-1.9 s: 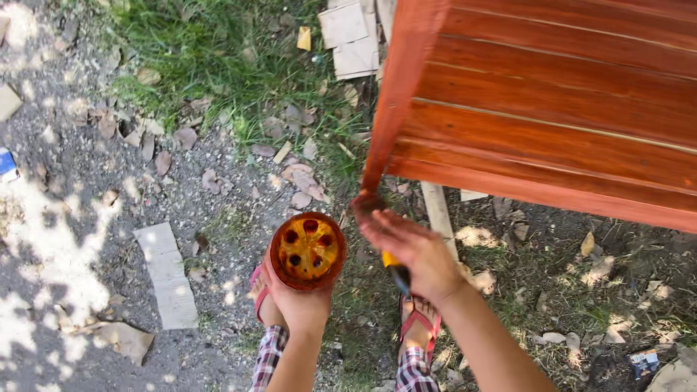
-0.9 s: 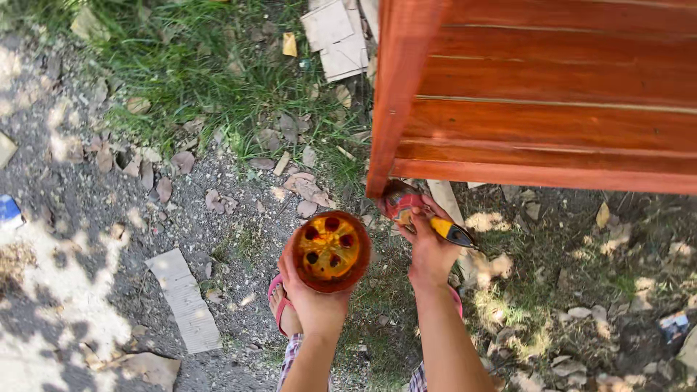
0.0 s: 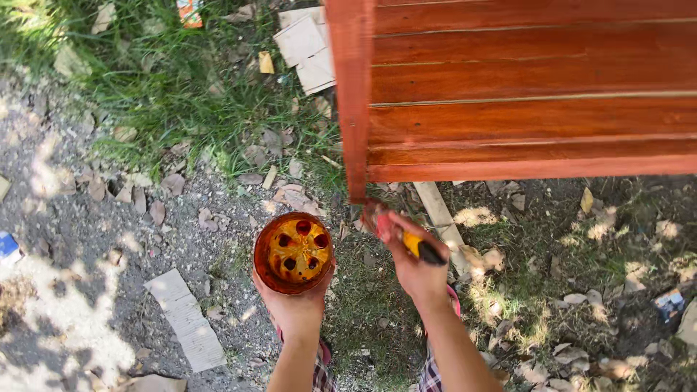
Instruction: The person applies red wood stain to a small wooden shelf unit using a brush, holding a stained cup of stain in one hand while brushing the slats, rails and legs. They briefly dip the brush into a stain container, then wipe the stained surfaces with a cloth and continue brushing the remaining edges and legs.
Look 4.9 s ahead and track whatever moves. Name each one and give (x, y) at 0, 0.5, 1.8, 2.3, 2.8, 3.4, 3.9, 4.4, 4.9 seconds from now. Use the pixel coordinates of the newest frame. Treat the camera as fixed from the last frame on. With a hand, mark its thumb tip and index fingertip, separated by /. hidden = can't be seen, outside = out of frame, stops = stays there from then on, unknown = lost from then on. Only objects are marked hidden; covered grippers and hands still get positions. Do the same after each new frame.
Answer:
plastic cup of red stain: (293, 253) (303, 255) (263, 231) (298, 237) (281, 245) (285, 243) (272, 242) (250, 172) (169, 123)
paintbrush with yellow and black handle: (403, 234) (387, 209) (436, 210) (448, 201) (384, 222) (566, 236) (411, 204) hidden hidden
left hand: (334, 265)/(273, 243) (332, 271)/(266, 241) (292, 246)/(221, 216) (327, 255)/(260, 219) (318, 264)/(244, 232) (319, 260)/(239, 225) (312, 264)/(231, 225) (316, 213)/(166, 152) (282, 180)/(49, 81)
right hand: (386, 229)/(390, 206) (377, 211)/(362, 195) (422, 202)/(429, 199) (433, 200)/(438, 193) (379, 221)/(362, 202) (570, 230)/(577, 198) (392, 200)/(386, 172) unknown

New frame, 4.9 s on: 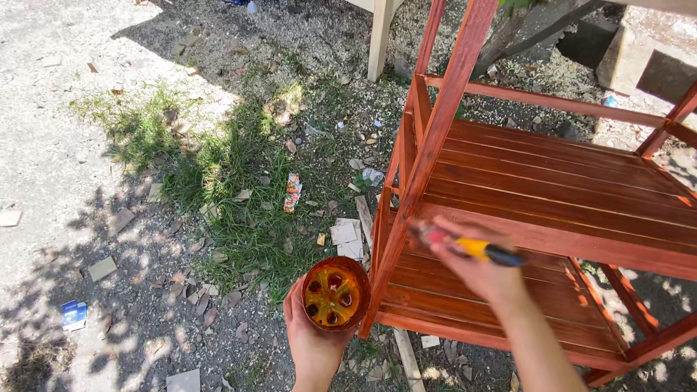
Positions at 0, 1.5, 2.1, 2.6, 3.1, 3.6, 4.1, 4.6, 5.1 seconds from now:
plastic cup of red stain: (334, 293) (516, 237) outside outside outside outside (667, 365) outside outside
paintbrush with yellow and black handle: (465, 245) (666, 280) outside outside outside outside outside outside outside
left hand: (359, 318)/(312, 276) (547, 291)/(476, 219) outside outside outside outside outside/(641, 347) outside/(585, 378) outside/(580, 391)
right hand: (449, 244)/(449, 228) (638, 262)/(659, 241) outside outside outside outside outside outside/(625, 385) outside

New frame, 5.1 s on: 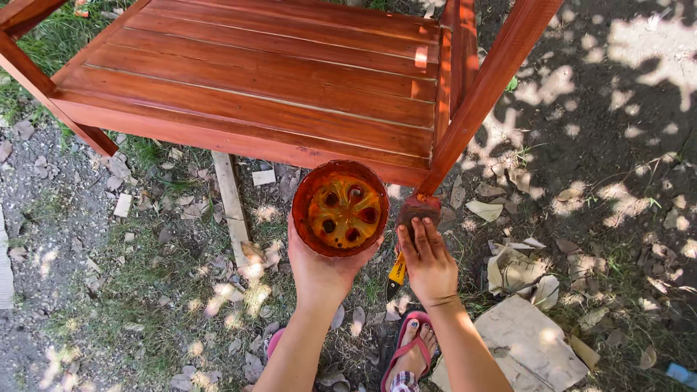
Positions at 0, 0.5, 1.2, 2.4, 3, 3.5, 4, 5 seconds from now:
plastic cup of red stain: (340, 209) (276, 226) (119, 217) (249, 222) (73, 209) outside (37, 195) (34, 216)
paintbrush with yellow and black handle: (407, 246) (441, 239) (209, 189) (417, 239) (222, 190) (105, 163) (225, 188) (208, 175)
left hand: (371, 234)/(329, 193) (289, 236)/(267, 209) (150, 239)/(121, 206) (266, 240)/(251, 212) (113, 230)/(72, 200) outside/(3, 190) (74, 209)/(39, 186) (76, 228)/(25, 212)
right hand: (409, 245)/(401, 225) (423, 219)/(443, 217) (218, 161)/(238, 159) (409, 224)/(435, 207) (215, 173)/(235, 155) (92, 155)/(97, 130) (219, 178)/(222, 157) (205, 159)/(206, 159)

